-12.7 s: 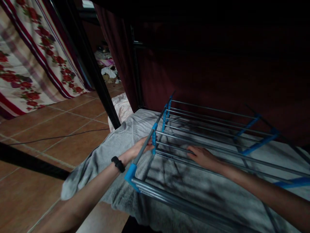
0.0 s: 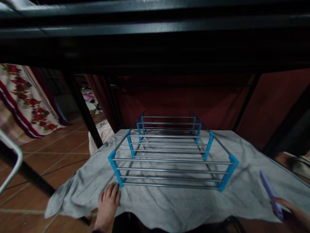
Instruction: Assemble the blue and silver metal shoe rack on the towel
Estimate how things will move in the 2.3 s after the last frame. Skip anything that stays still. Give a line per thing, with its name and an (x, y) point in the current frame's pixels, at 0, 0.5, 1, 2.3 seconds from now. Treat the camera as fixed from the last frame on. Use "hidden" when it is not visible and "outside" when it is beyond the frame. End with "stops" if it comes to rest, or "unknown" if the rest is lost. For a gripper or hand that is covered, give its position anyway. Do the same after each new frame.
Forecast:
smartphone in purple case: hidden hidden outside (165, 221)

